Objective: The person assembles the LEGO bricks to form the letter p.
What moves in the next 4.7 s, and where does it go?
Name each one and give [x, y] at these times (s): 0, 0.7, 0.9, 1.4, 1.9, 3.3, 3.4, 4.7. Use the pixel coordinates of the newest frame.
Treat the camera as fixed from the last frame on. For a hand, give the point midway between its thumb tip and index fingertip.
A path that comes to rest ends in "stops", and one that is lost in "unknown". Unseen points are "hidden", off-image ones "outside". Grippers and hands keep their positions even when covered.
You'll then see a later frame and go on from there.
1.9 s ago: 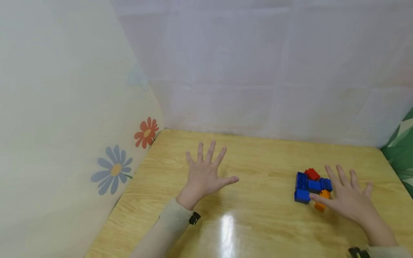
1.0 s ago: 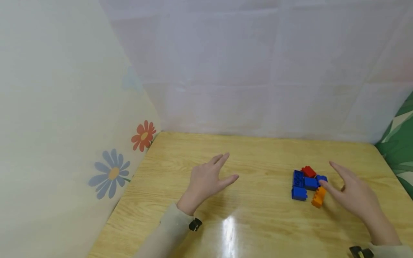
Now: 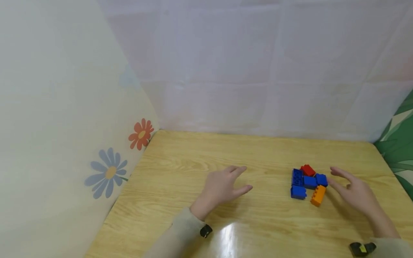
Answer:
blue square brick: [298, 192] [298, 192] [298, 192] [300, 194] [304, 195] [308, 193] [306, 192] [271, 171]
left hand: [235, 176] [270, 188] [277, 192] [286, 195] [287, 197] [291, 193] [290, 192] [256, 171]
right hand: [313, 172] [309, 173] [307, 174] [306, 176] [305, 177] [311, 173] [312, 172] [305, 168]

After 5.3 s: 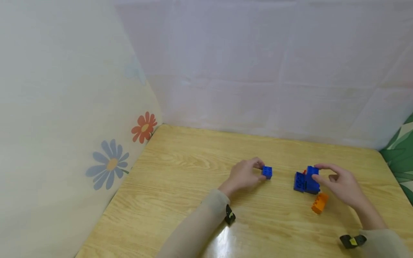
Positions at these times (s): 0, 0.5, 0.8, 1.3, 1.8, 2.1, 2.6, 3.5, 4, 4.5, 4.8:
blue square brick: [312, 173] [296, 170] [288, 171] [276, 170] [270, 170] stops
right hand: [298, 170] [282, 168] [274, 168] [263, 166] [257, 167] [256, 167] [255, 168] [254, 169] [257, 169] [277, 168] [289, 170]

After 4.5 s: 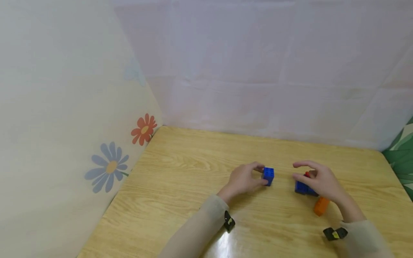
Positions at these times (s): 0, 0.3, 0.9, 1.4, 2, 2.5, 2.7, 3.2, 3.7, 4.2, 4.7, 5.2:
orange long brick: [321, 206] [321, 206] [321, 206] [321, 206] [323, 206] [321, 205] [321, 205] [319, 200] [315, 195] [307, 185] [297, 179] [287, 174]
right hand: [278, 170] [289, 172] [307, 185] [307, 193] [307, 197] [311, 200] [311, 200] [308, 195] [304, 190] [295, 178] [284, 173] [274, 170]

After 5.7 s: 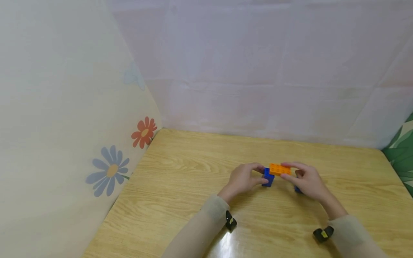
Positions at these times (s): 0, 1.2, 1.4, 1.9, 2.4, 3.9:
right hand: [266, 169] [262, 170] [262, 170] [266, 169] [280, 168] [293, 171]

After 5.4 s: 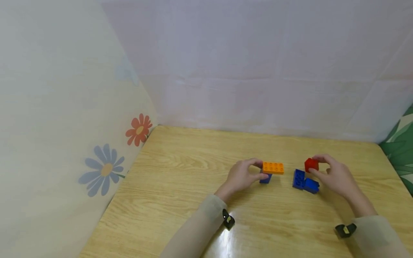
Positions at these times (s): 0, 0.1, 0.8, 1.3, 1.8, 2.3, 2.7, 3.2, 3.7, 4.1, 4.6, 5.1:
red square brick: [312, 165] [310, 164] [296, 159] [286, 157] [274, 159] [270, 161] stops
right hand: [295, 162] [295, 161] [282, 157] [272, 155] [262, 158] [257, 159] [256, 159] [256, 160] [256, 160] [256, 160] [258, 157] [277, 153]

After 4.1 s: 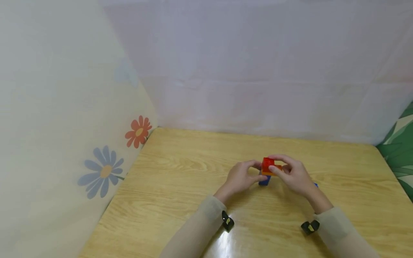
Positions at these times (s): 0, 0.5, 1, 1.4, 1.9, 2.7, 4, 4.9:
blue square brick: [316, 185] [316, 185] [316, 185] [316, 185] [316, 185] [310, 189] [305, 170] [285, 168]
right hand: [255, 162] [256, 159] [275, 155] [288, 162] [297, 176] [296, 188] [294, 169] [275, 165]

